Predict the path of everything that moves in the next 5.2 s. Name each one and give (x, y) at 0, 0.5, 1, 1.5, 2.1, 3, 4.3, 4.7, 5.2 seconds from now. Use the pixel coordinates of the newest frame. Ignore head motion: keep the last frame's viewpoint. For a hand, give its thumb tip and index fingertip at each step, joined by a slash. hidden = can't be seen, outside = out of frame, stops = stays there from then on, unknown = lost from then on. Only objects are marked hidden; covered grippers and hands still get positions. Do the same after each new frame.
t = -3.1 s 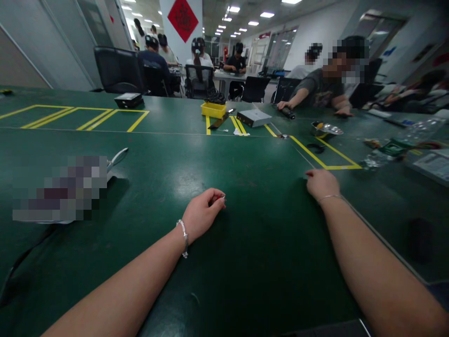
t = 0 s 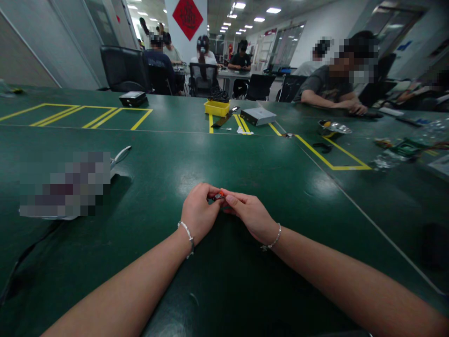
small dark red and silver connector: (218, 197) (220, 200) hidden hidden hidden hidden hidden (354, 188) hidden
small orange plastic cap: (222, 193) hidden hidden hidden hidden hidden hidden (352, 187) (352, 187)
left hand: (223, 189)/(222, 186) (225, 192)/(225, 189) (234, 202)/(237, 189) (234, 202)/(236, 191) (234, 202)/(236, 193) (232, 201)/(233, 194) (224, 198)/(227, 189) (224, 196)/(226, 175) (225, 198)/(227, 175)
right hand: (228, 188)/(221, 182) (228, 189)/(224, 187) (232, 194)/(233, 182) (231, 191)/(232, 181) (229, 192)/(230, 184) (224, 195)/(232, 191) unknown

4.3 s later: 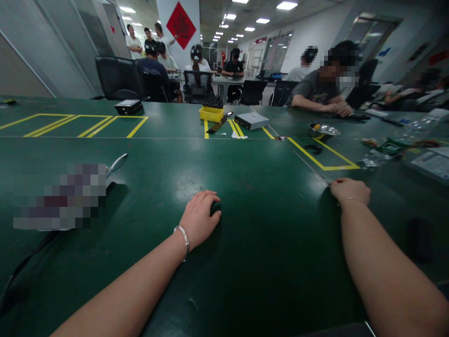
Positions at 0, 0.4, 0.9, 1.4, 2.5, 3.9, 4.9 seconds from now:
small dark red and silver connector: hidden (342, 187) hidden hidden (222, 209) (218, 198) (222, 201)
small orange plastic cap: hidden (340, 186) (340, 186) (340, 186) (340, 186) (228, 194) (223, 195)
left hand: (221, 201)/(223, 192) (221, 200)/(222, 179) (222, 202)/(223, 179) (222, 202)/(225, 184) (226, 202)/(224, 197) (223, 194)/(222, 190) (227, 196)/(226, 195)

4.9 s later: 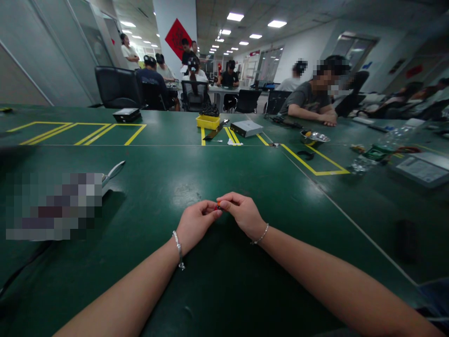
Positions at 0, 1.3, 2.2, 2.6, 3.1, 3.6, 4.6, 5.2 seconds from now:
small dark red and silver connector: (218, 207) hidden hidden (249, 179) (295, 184) (343, 190) hidden hidden
small orange plastic cap: (219, 201) hidden hidden hidden hidden (339, 192) stops
left hand: (224, 202)/(223, 201) (223, 200)/(225, 202) (222, 200)/(225, 203) (220, 198)/(220, 191) (219, 199)/(221, 193) (221, 203)/(222, 188) (219, 203)/(222, 195) (218, 195)/(221, 198)
right hand: (223, 194)/(221, 192) (221, 207)/(214, 197) (223, 205)/(217, 197) (252, 179)/(251, 171) (332, 184)/(342, 187) (213, 212)/(208, 196) (336, 184)/(336, 184) (215, 203)/(212, 193)

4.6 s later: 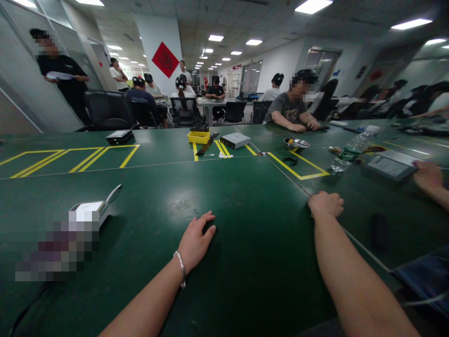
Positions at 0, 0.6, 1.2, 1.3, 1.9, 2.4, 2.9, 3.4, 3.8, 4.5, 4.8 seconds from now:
small dark red and silver connector: hidden hidden (212, 222) (212, 222) (211, 219) (207, 217) (208, 224) (206, 226) (204, 225) (203, 224) (235, 200)
small orange plastic cap: (317, 196) (317, 196) (280, 197) (274, 197) (235, 198) (223, 213) (221, 217) hidden hidden hidden hidden
left hand: (216, 217)/(218, 208) (215, 210)/(217, 211) (214, 209)/(216, 209) (214, 210)/(217, 210) (216, 211)/(217, 206) (210, 207)/(213, 201) (217, 218)/(215, 211) (213, 216)/(213, 213) (211, 214)/(211, 213) (210, 214)/(208, 208) (213, 214)/(206, 199)
right hand: (319, 186)/(320, 186) (212, 217)/(208, 208) (312, 184)/(315, 182) (312, 186)/(311, 186) (239, 188)/(238, 186) (226, 196)/(224, 199) (224, 199)/(224, 203) (214, 210)/(215, 207) (212, 209)/(208, 207) (211, 212)/(206, 210) (240, 186)/(238, 184)

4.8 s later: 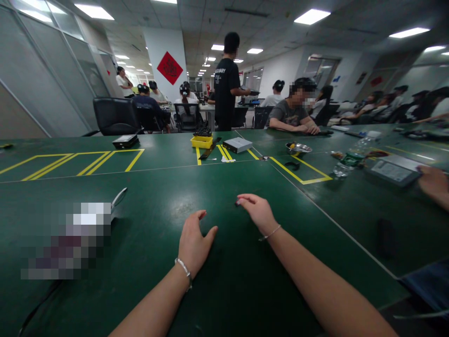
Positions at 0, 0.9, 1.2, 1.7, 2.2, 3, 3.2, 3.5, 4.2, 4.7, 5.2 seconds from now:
small dark red and silver connector: (238, 203) (299, 200) (318, 199) hidden hidden (217, 226) (216, 225) (213, 223) (211, 223) (211, 226) (214, 224)
small orange plastic cap: hidden hidden (317, 199) (317, 199) (317, 199) (317, 199) (317, 199) (317, 199) (267, 206) (224, 212) (217, 217)
left hand: (216, 217)/(209, 203) (217, 224)/(219, 215) (219, 227)/(222, 217) (218, 228)/(222, 218) (219, 227)/(222, 219) (217, 214)/(220, 211) (217, 213)/(220, 212) (214, 211)/(215, 213) (213, 211)/(215, 211) (216, 215)/(216, 212) (218, 216)/(219, 215)
right hand: (243, 190)/(241, 188) (310, 180)/(313, 175) (234, 205)/(228, 195) (307, 183)/(321, 182) (318, 189)/(317, 187) (235, 196)/(233, 197) (218, 213)/(216, 211) (239, 199)/(235, 188) (301, 184)/(299, 183) (229, 206)/(226, 201) (220, 212)/(218, 206)

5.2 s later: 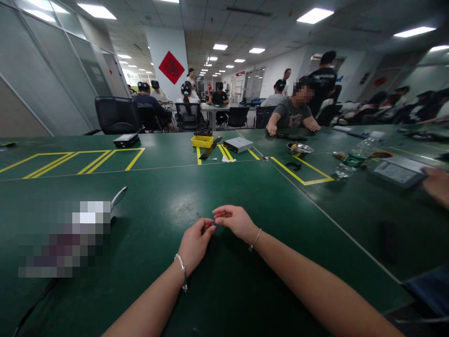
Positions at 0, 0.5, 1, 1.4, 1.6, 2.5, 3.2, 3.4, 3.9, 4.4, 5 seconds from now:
small dark red and silver connector: (213, 225) hidden hidden hidden hidden (310, 197) (319, 196) (319, 196) hidden hidden (215, 221)
small orange plastic cap: (216, 217) hidden hidden hidden hidden hidden (317, 196) stops
left hand: (217, 216)/(219, 215) (214, 213)/(215, 213) (214, 213)/(216, 214) (212, 212)/(214, 212) (214, 213)/(215, 215) (213, 218)/(215, 212) (216, 218)/(214, 203) (217, 218)/(215, 206) (217, 221)/(218, 210) stops
right hand: (219, 212)/(218, 207) (216, 210)/(212, 211) (215, 212)/(212, 212) (211, 223)/(203, 209) (213, 220)/(204, 210) (316, 189)/(315, 186) (217, 218)/(212, 205) (256, 188)/(254, 184) (311, 182)/(317, 182) (316, 184)/(315, 183) (218, 211)/(215, 207)

